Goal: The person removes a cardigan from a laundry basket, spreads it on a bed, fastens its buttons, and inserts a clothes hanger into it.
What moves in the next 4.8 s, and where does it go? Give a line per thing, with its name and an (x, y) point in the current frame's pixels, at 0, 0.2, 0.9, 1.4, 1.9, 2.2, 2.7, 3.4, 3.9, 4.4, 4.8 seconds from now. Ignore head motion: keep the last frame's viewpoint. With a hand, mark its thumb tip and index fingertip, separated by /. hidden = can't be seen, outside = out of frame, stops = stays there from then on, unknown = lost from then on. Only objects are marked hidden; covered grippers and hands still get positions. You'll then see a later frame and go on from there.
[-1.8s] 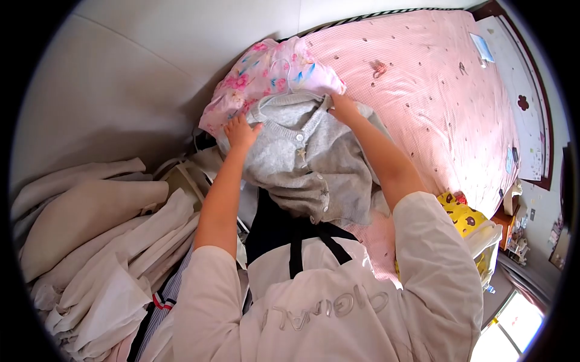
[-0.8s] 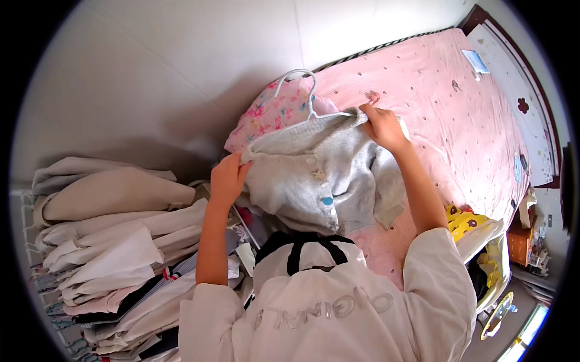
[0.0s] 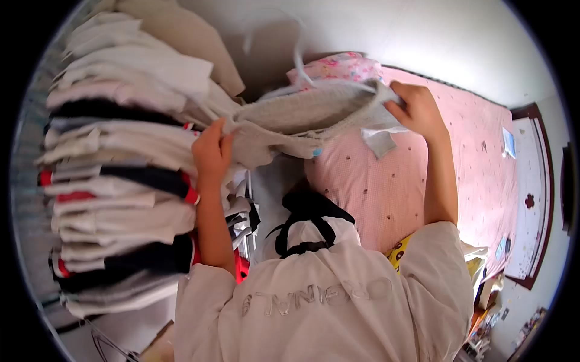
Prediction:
grey knit cardigan: (304, 125) (301, 163) (291, 302) (220, 341) (163, 354) (130, 331) (138, 315) (146, 294) (156, 262) (151, 262) (148, 272)
white clothes hanger: (313, 86) (317, 124) (298, 268) (173, 306) (88, 337) hidden (70, 308) (103, 296) stops
left hand: (227, 144)/(222, 127) (221, 183)/(215, 168) (228, 297)/(218, 294) (172, 334)/(163, 331) (168, 339)/(152, 344) (171, 313)/(156, 310) (187, 312)/(182, 304) (186, 321)/(172, 327) (182, 283)/(185, 265) (178, 284)/(174, 294) (173, 286)/(165, 286)
right hand: (394, 103)/(397, 95) (407, 132)/(411, 124) (400, 279)/(416, 258) outside/(243, 352) outside outside (126, 344)/(114, 335) (240, 276)/(238, 270) (249, 239)/(249, 237) (246, 223)/(249, 214) (239, 246)/(241, 239)

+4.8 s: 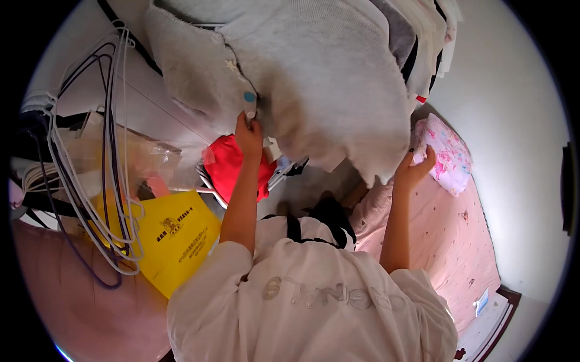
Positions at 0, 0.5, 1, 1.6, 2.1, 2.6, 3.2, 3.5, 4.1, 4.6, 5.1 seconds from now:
grey knit cardigan: (285, 81) (283, 79) (295, 74) (280, 77) (280, 77) (279, 81) (277, 85) (276, 87) stops
left hand: (257, 123)/(244, 114) (264, 150)/(260, 139) (276, 142)/(275, 135) (268, 142)/(269, 136) (271, 141)/(272, 139) (263, 145)/(259, 148) (239, 141)/(233, 129) (246, 138)/(242, 128) (241, 135)/(245, 136) (245, 143)/(243, 140) (246, 146)/(245, 138)
right hand: (416, 151)/(425, 149) (281, 155)/(280, 143) (288, 147)/(290, 133) (281, 146)/(279, 131) (280, 148)/(278, 133) (270, 154)/(271, 144) (275, 155)/(274, 149) (266, 167)/(266, 155) (261, 138)/(262, 133) (278, 135)/(279, 132) (259, 143)/(257, 140)

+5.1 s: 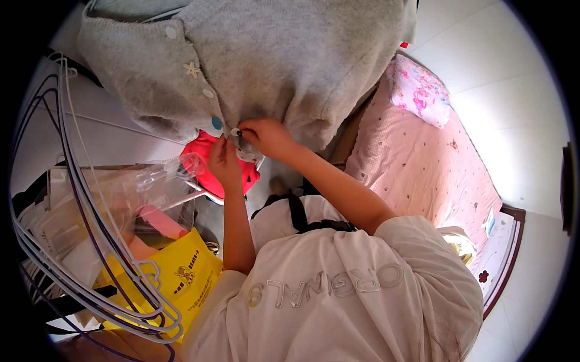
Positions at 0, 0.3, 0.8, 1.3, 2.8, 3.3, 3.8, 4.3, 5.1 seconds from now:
grey knit cardigan: (240, 68) (243, 66) (247, 69) (246, 69) (250, 69) (249, 71) (252, 69) (250, 70) (246, 75)
left hand: (228, 141)/(224, 133) (232, 141)/(228, 132) (239, 137)/(234, 132) (230, 137)/(227, 131) (270, 148)/(270, 146) (269, 146)/(267, 146) (262, 144)/(265, 144) (260, 145)/(260, 144) (256, 150)/(252, 148)
right hand: (244, 133)/(241, 131) (244, 133)/(241, 132) (244, 131)/(250, 133) (246, 137)/(247, 132) (279, 143)/(277, 136) (279, 140)/(278, 136) (276, 145)/(274, 138) (272, 154)/(275, 147) (267, 151)/(265, 139)

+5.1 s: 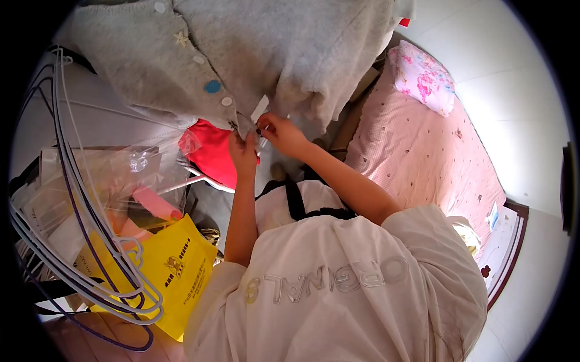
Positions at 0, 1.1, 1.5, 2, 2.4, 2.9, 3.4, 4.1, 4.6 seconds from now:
left hand: (251, 132)/(246, 131) (250, 138)/(249, 134) (250, 137)/(248, 131) (256, 135)/(252, 132) (251, 134)/(251, 134) (227, 128)/(234, 130) (251, 144)/(246, 136) (263, 145)/(260, 147) (270, 149)/(268, 147)
right hand: (263, 133)/(260, 121) (259, 131)/(258, 129) (260, 132)/(259, 130) (261, 131)/(263, 132) (260, 129)/(263, 129) (265, 136)/(259, 127) (267, 150)/(265, 144) (283, 142)/(284, 137) (279, 146)/(279, 140)

